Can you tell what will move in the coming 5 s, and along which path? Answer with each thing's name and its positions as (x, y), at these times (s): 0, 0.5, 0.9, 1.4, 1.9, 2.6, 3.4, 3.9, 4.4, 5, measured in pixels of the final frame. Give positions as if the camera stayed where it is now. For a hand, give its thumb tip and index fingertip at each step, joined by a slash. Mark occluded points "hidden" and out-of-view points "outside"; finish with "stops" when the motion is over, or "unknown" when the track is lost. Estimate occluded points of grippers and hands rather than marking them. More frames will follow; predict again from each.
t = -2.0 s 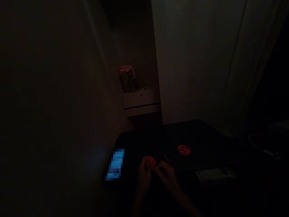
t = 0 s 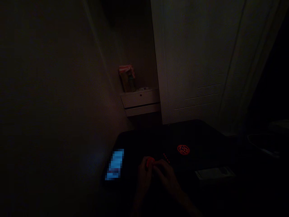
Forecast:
right hand: (155, 167)/(152, 166) (156, 166)/(152, 164) (156, 166)/(151, 164) (157, 166)/(152, 164) (156, 166)/(151, 165) (155, 166)/(154, 169) (154, 167)/(153, 166) (153, 168)/(155, 169) (164, 159)/(163, 158) (165, 147)/(163, 147)

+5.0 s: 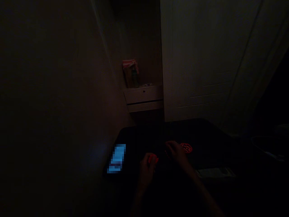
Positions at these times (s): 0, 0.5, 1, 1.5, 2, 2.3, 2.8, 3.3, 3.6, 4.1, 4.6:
left hand: (155, 156)/(156, 158) (155, 156)/(156, 158) (155, 156)/(156, 158) (156, 156)/(156, 158) (155, 155)/(156, 158) (156, 156)/(156, 158) (155, 155)/(156, 158) (152, 155)/(154, 157) (155, 156)/(156, 158) (158, 159)/(158, 163) (158, 158)/(159, 164)
right hand: (167, 144)/(164, 144) (166, 149)/(163, 147) (168, 148)/(163, 147) (169, 149)/(164, 147) (168, 149)/(163, 147) (168, 150)/(163, 147) (168, 148)/(164, 146) (157, 160)/(152, 156) (160, 159)/(156, 158) (161, 157)/(158, 160) (164, 154)/(161, 155)

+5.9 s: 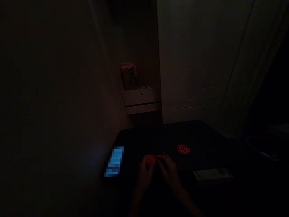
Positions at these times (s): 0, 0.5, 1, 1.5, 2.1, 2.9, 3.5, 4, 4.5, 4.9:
left hand: (155, 159)/(155, 160) (155, 160)/(155, 164) (154, 161)/(154, 165) (154, 164)/(155, 166) (154, 160)/(155, 162) (155, 160)/(156, 161) (156, 161)/(157, 162) (155, 160)/(156, 163) (154, 159)/(155, 161) (155, 159)/(156, 161)

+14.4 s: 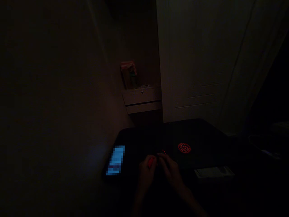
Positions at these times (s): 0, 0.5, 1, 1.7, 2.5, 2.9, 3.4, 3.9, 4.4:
left hand: (156, 158)/(157, 160) (156, 158)/(157, 160) (155, 157)/(157, 160) (154, 159)/(155, 157) (154, 158)/(153, 154) (154, 158)/(157, 157) stops

